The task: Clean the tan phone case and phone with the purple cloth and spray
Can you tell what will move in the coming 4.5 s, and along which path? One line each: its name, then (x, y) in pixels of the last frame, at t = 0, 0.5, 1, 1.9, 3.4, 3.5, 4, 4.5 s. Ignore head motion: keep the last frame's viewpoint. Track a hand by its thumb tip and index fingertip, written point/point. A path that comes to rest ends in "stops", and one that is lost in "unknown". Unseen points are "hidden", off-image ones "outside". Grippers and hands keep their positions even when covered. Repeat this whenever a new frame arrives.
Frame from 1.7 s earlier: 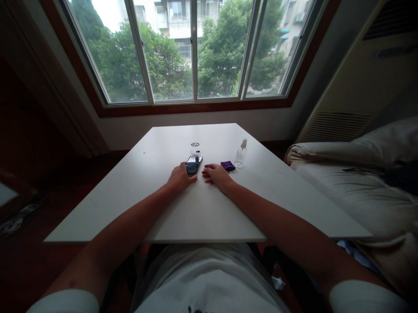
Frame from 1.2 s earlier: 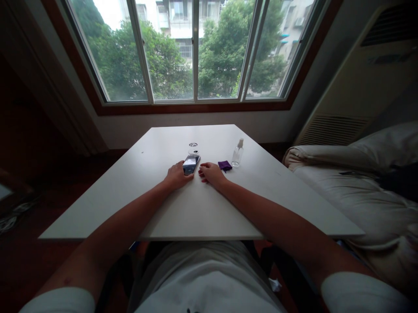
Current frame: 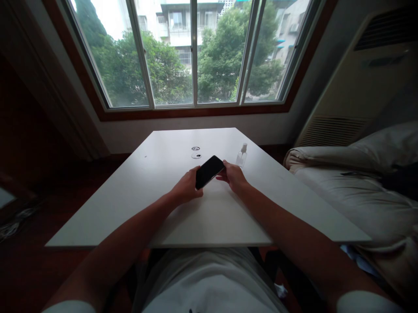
black-screen smartphone: (209, 171) (202, 172) (200, 173) (205, 180) (177, 181) (183, 182) (209, 168) (211, 172)
tan phone case: (210, 174) (202, 173) (201, 175) (208, 182) (189, 193) (189, 193) (189, 198) (182, 184)
left hand: (203, 190)/(200, 166) (200, 187)/(196, 163) (198, 188)/(198, 164) (202, 196)/(207, 168) (182, 157)/(175, 163) (186, 160)/(174, 162) (193, 176)/(187, 168) (177, 176)/(179, 173)
right hand: (223, 161)/(219, 165) (213, 164)/(209, 170) (212, 162)/(207, 169) (211, 165)/(213, 174) (201, 172)/(200, 172) (195, 181)/(192, 181) (211, 169)/(210, 170) (212, 172)/(212, 174)

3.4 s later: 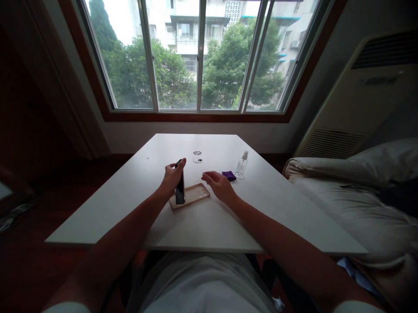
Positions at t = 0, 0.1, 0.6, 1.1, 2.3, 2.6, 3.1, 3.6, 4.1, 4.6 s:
black-screen smartphone: (180, 183) (185, 185) (211, 172) (212, 176) (207, 180) (207, 179) stops
tan phone case: (190, 197) (190, 197) (190, 201) (183, 187) (183, 178) (184, 177) stops
left hand: (185, 161)/(178, 166) (189, 163)/(177, 165) (195, 179)/(189, 172) (179, 179)/(181, 176) (197, 194)/(193, 179) (197, 190)/(193, 178) (202, 189)/(202, 184) (204, 200)/(207, 196) (199, 195)/(202, 192) (188, 182)/(183, 181)
right hand: (203, 176)/(202, 176) (197, 185)/(194, 184) (213, 174)/(211, 175) (214, 177)/(213, 179) (199, 191)/(209, 177) (201, 189)/(210, 177) (205, 184)/(210, 174) (202, 196)/(196, 185) (203, 196)/(198, 189) (216, 182)/(213, 180)

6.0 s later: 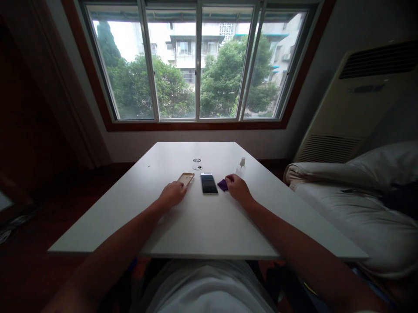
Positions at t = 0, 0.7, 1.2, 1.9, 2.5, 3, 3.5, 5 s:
clear spray bottle: (240, 170) (240, 170) (218, 180) (223, 183) (237, 185) (232, 189) hidden (240, 186)
left hand: (187, 188)/(185, 187) (192, 190)/(185, 191) (198, 187)/(197, 176) (171, 168)/(172, 179) (192, 192)/(192, 195) stops
right hand: (227, 179)/(226, 179) (238, 171)/(247, 166) (220, 187)/(218, 175) (219, 184)/(219, 175) (235, 173)/(226, 165) (228, 175)/(223, 174) unknown

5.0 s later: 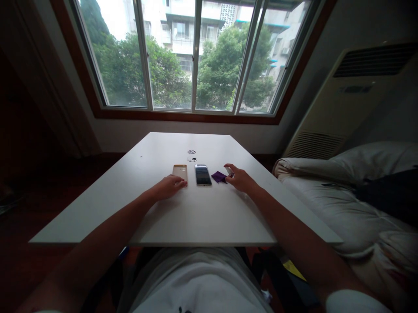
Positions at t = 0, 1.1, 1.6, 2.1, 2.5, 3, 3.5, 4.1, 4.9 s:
purple cloth: (219, 177) (219, 177) (219, 177) (219, 177) (219, 177) (219, 177) (219, 177) (222, 172) (202, 179)
clear spray bottle: (233, 177) (233, 177) (233, 171) (218, 180) (204, 189) (237, 164) (246, 164) stops
left hand: (187, 182)/(187, 185) (187, 181)/(186, 183) (186, 177)/(186, 175) (193, 179)/(191, 177) (195, 186)/(196, 182) (190, 177)/(189, 172) (190, 179)/(192, 177) (189, 179)/(191, 177) (200, 197)/(201, 189)
right hand: (228, 178)/(224, 167) (229, 176)/(226, 168) (228, 171)/(230, 160) (204, 186)/(197, 174) (200, 196)/(198, 174) (234, 159)/(241, 155) (239, 161)/(254, 154) (220, 174)/(222, 168) (206, 184)/(198, 179)

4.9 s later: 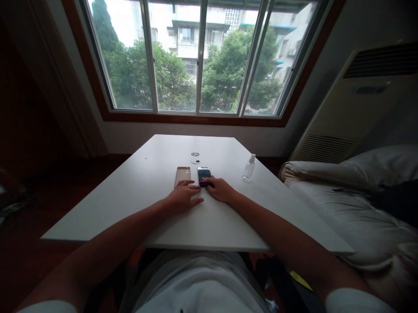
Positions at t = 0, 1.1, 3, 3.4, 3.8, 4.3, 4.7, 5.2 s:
tan phone case: (183, 177) (195, 175) (188, 177) (188, 176) (187, 176) (187, 176) (186, 175) (187, 172)
purple cloth: (205, 183) (214, 165) (172, 172) (170, 172) (168, 173) (167, 172) (169, 171) (178, 168)
left hand: (203, 200)/(204, 192) (187, 181)/(182, 169) (188, 174)/(189, 173) (188, 174)/(189, 172) (188, 174)/(189, 173) (189, 174)/(189, 173) (189, 174)/(188, 172) (186, 174)/(191, 166)
right hand: (209, 187)/(201, 181) (211, 170)/(211, 161) unknown

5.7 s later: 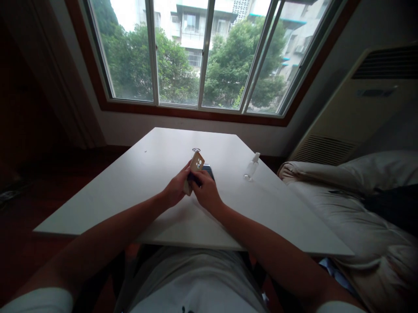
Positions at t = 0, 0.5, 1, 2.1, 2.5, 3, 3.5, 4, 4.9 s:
purple cloth: (193, 178) (212, 165) (202, 170) (210, 167) (206, 171) (197, 181) (191, 192) (191, 190) (213, 169)
left hand: (191, 167)/(196, 159) (194, 169)/(202, 164) (196, 170)/(198, 162) (194, 170)/(196, 161) (196, 172)/(200, 162) (193, 169)/(198, 162) (191, 168)/(193, 160) (192, 168)/(195, 161) (202, 179)/(204, 165)
right hand: (193, 181)/(189, 172) (210, 167)/(210, 161) (203, 174)/(198, 167) (210, 172)/(206, 163) (205, 175)/(202, 167) (200, 187)/(193, 182) (190, 197)/(187, 192) (190, 194)/(187, 187) (211, 170)/(210, 166)

